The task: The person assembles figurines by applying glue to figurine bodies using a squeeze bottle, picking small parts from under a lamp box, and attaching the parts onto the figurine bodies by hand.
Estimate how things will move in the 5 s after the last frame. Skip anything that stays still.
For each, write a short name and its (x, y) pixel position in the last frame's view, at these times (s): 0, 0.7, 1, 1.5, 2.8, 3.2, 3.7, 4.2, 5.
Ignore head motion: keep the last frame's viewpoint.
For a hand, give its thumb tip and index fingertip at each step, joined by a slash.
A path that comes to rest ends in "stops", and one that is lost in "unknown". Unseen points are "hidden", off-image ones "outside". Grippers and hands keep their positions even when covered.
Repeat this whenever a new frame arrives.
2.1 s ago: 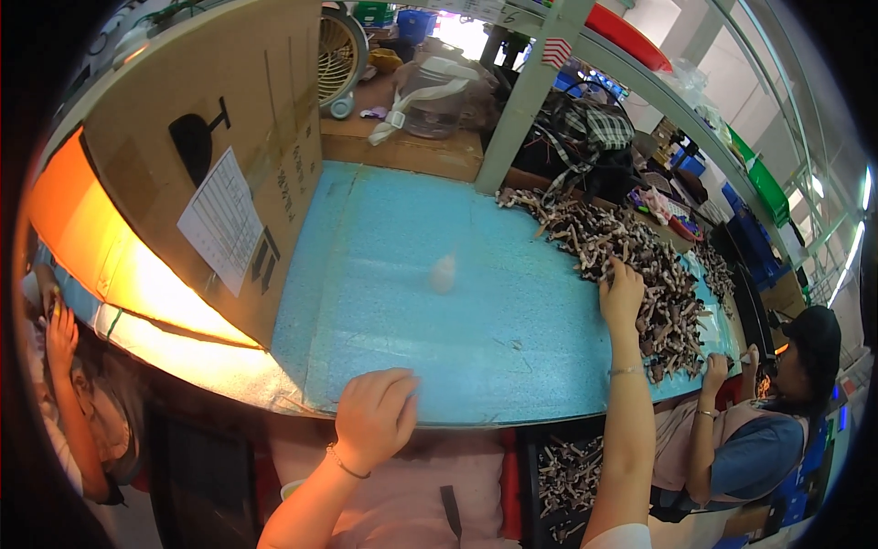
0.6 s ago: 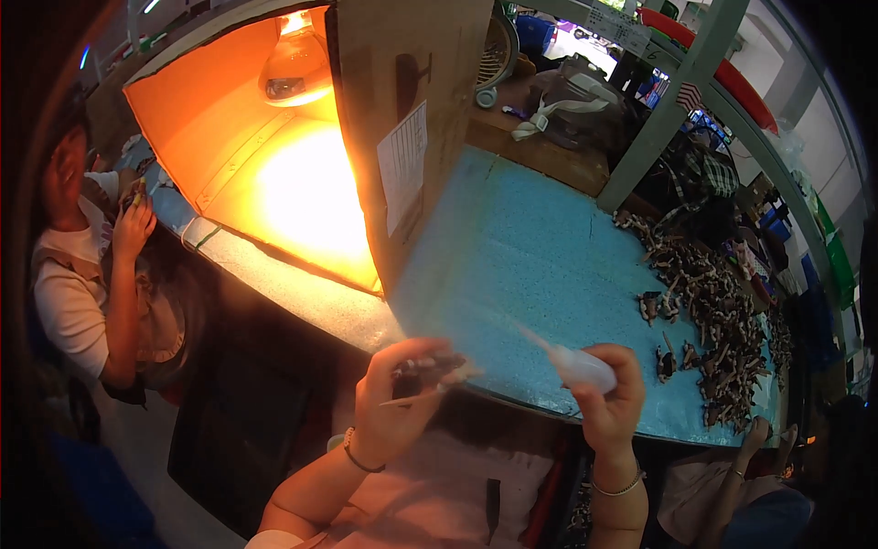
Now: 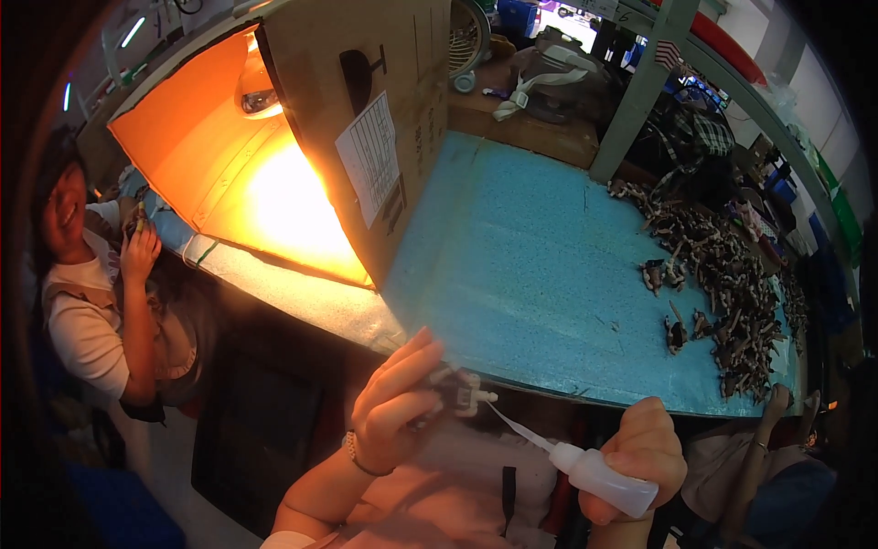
white squeeze glue bottle: (604, 479) (588, 480) (595, 488) (599, 483) (601, 473) (606, 479) (591, 474) (589, 322) (538, 244)
brown and beige figurine body: (453, 393) (450, 392) (450, 390) (440, 388) (441, 395) (439, 396) (441, 395) (411, 382) (320, 379)
left hand: (457, 402)/(423, 393) (457, 401)/(421, 392) (455, 398)/(418, 387) (454, 405)/(412, 376) (458, 415)/(416, 380) (458, 418)/(414, 378) (457, 419)/(416, 381) (433, 395)/(399, 367) (340, 396)/(307, 371)
right hand: (567, 532)/(618, 462) (552, 532)/(596, 465) (561, 525)/(606, 469) (565, 528)/(613, 462) (578, 524)/(620, 452) (583, 525)/(624, 456) (560, 529)/(612, 453) (599, 337)/(604, 320) (535, 265)/(550, 249)

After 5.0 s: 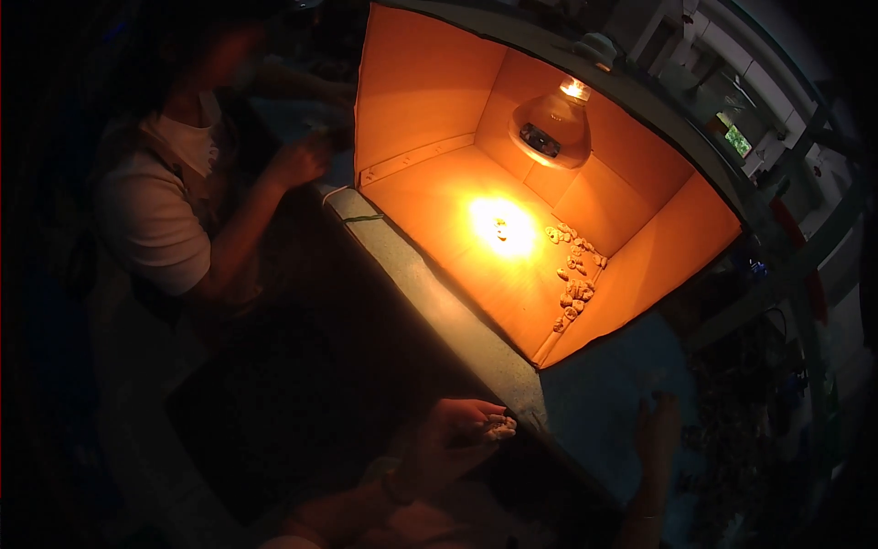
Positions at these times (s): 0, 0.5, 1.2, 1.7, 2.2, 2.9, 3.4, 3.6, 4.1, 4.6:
brown and beige figurine body: (491, 428) (425, 420) (402, 380) (402, 378) (423, 412) (429, 415) (520, 442) (552, 457) (565, 458) (573, 463)
small beige figurine part: hidden hidden hidden hidden hidden (497, 299) hidden hidden hidden (614, 470)
bunch of small beige parts: (575, 274) (575, 274) (579, 282) (581, 285) (579, 293) (553, 291) stops
left hand: (499, 449)/(487, 418) (433, 436)/(415, 405) (407, 397)/(397, 371) (400, 386)/(397, 370) (415, 421)/(408, 397) (444, 430)/(433, 402) (530, 457)/(527, 430) (562, 469)/(557, 446) (569, 475)/(569, 449) (569, 481)/(573, 452)
right hand: (640, 400)/(654, 393) (559, 314)/(566, 286) (566, 235)/(576, 231) (591, 260)/(593, 265) (581, 270)/(583, 270) (503, 301)/(504, 298) (598, 437)/(599, 437) (619, 455)/(616, 452) (625, 464)/(621, 461) (621, 468)/(625, 460)

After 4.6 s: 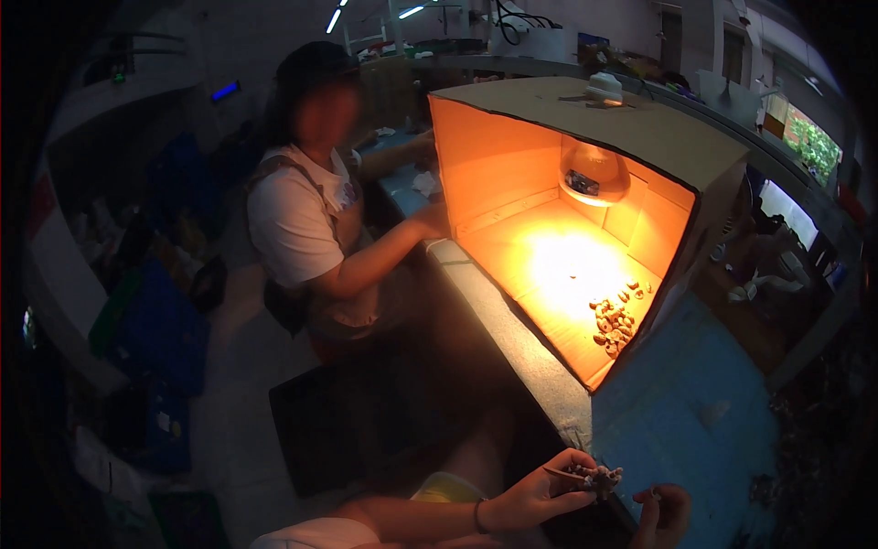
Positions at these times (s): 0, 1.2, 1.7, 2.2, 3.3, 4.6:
brown and beige figurine body: (593, 479) (594, 505) (591, 486) (592, 487) (597, 487) (601, 508)
small beige figurine part: (641, 497) (609, 487) (610, 477) (613, 477) (619, 475) (618, 495)
left hand: (584, 497)/(595, 467) (573, 523)/(595, 496) (584, 499)/(593, 470) (589, 498)/(597, 473) (593, 493)/(605, 470) outside/(623, 485)
right hand: (649, 496)/(655, 487) (620, 498)/(625, 496) (612, 500)/(626, 494) (620, 498)/(631, 489) (623, 498)/(636, 484) (578, 533)/(631, 489)

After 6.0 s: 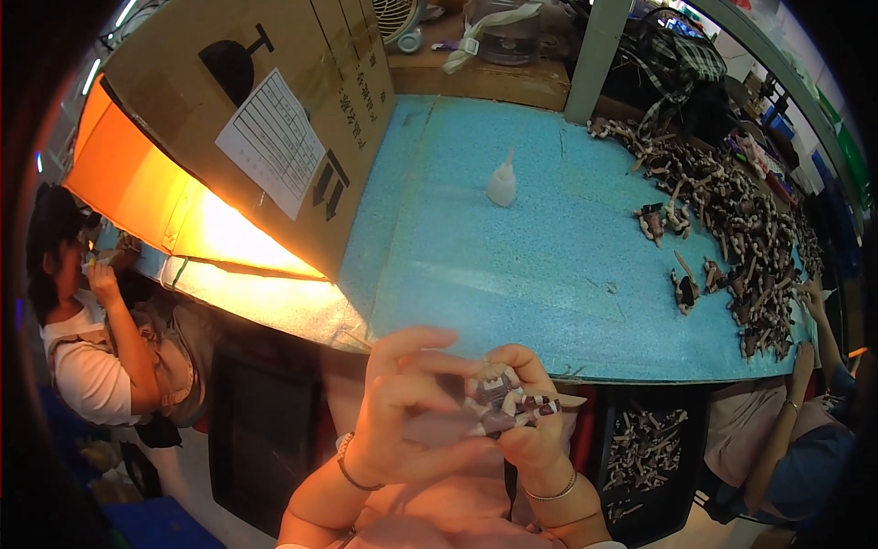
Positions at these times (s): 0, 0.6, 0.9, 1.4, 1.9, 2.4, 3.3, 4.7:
white squeeze glue bottle: (502, 185) (502, 185) (502, 185) (502, 185) (502, 185) (502, 185) (546, 303) (558, 496)
brown and beige figurine body: (505, 404) (537, 396) (655, 434) hidden hidden hidden hidden hidden
brown and beige figurine body: (685, 290) (685, 290) (685, 290) (676, 282) (633, 266) (448, 337) (368, 367) (387, 384)
small beige figurine part: (492, 373) (527, 373) hidden hidden hidden hidden hidden hidden
left hand: (482, 440)/(443, 394) (521, 433)/(504, 378) (484, 356)/(480, 322) (472, 346)/(471, 327) (468, 342)/(471, 321) (456, 371)/(442, 309) (394, 372)/(360, 343) (406, 382)/(373, 389)
right hand: (506, 436)/(491, 351) (545, 424)/(537, 360) (634, 439)/(664, 409) (672, 302)/(691, 271) (633, 283)/(636, 268) (483, 353)/(485, 327) (533, 320)/(550, 288) outside/(562, 476)

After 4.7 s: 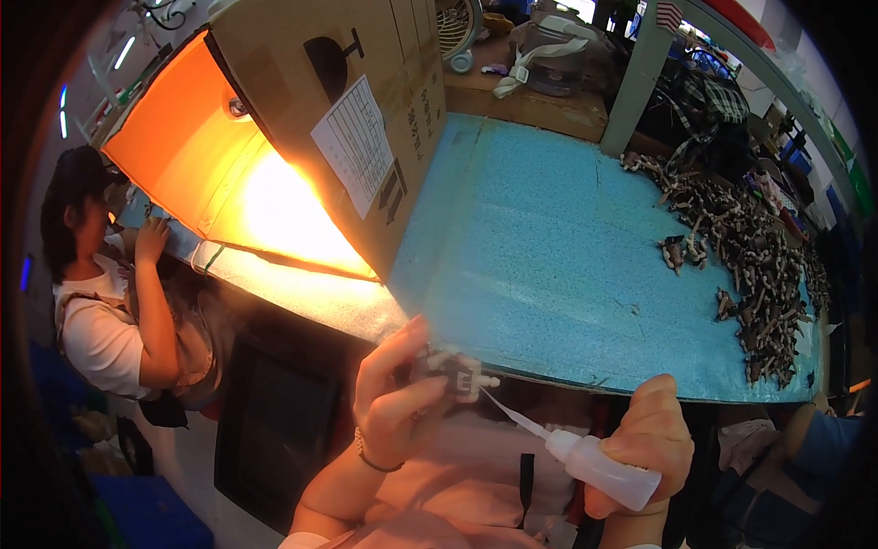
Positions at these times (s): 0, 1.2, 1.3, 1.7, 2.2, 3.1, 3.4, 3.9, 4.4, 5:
white squeeze glue bottle: (604, 469) (594, 471) (596, 466) (620, 450) (611, 454) (607, 455) (583, 290) (550, 223) (540, 218) (540, 218)
brown and beige figurine body: (450, 376) (444, 373) (443, 372) (446, 381) (445, 382) (446, 381) (416, 378) (334, 375) (288, 375) (318, 365)
left hand: (458, 378)/(437, 380) (466, 389)/(428, 364) (467, 390)/(428, 364) (461, 393)/(436, 370) (460, 397)/(435, 372) (464, 403)/(433, 371) (438, 388)/(410, 364) (353, 390)/(328, 365) (289, 391)/(284, 369) (313, 378)/(310, 357)
right hand: (552, 528)/(605, 455) (554, 539)/(601, 456) (553, 524)/(601, 449) (588, 518)/(626, 427) (564, 508)/(608, 430) (577, 515)/(621, 430) (583, 301)/(596, 289) (544, 236)/(559, 219) (358, 226)/(364, 225) (344, 316)/(339, 298)

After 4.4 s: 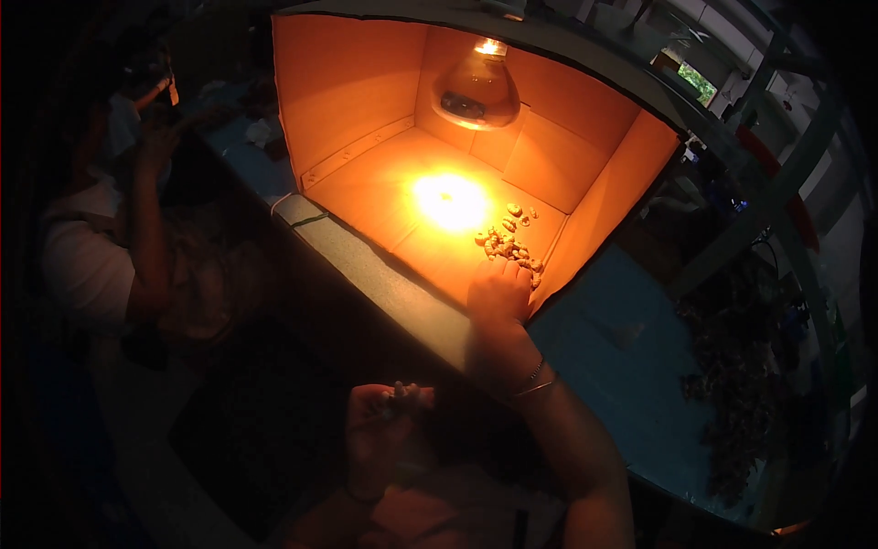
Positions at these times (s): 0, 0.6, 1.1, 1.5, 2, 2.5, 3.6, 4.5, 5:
brown and beige figurine body: (403, 398) (442, 398) (537, 447) (556, 460) (549, 444) (546, 439) (594, 458) (604, 472) (603, 483)
small beige figurine part: hidden (489, 351) (549, 421) (560, 446) (562, 431) (558, 421) (589, 439) (603, 451) (603, 462)
left hand: (406, 416)/(395, 389) (436, 409)/(432, 388) (522, 462)/(532, 438) (544, 471)/(551, 449) (546, 457)/(541, 429) (547, 448)/(538, 423) (585, 455)/(591, 431) (584, 496)/(597, 439) (584, 503)/(595, 460)
right hand: (481, 277)/(486, 278) (493, 363)/(492, 346) (554, 433)/(564, 417) (571, 447)/(582, 443) (573, 452)/(589, 440) (565, 454)/(585, 430) (577, 497)/(598, 434) (598, 495)/(600, 444) (588, 504)/(609, 453)

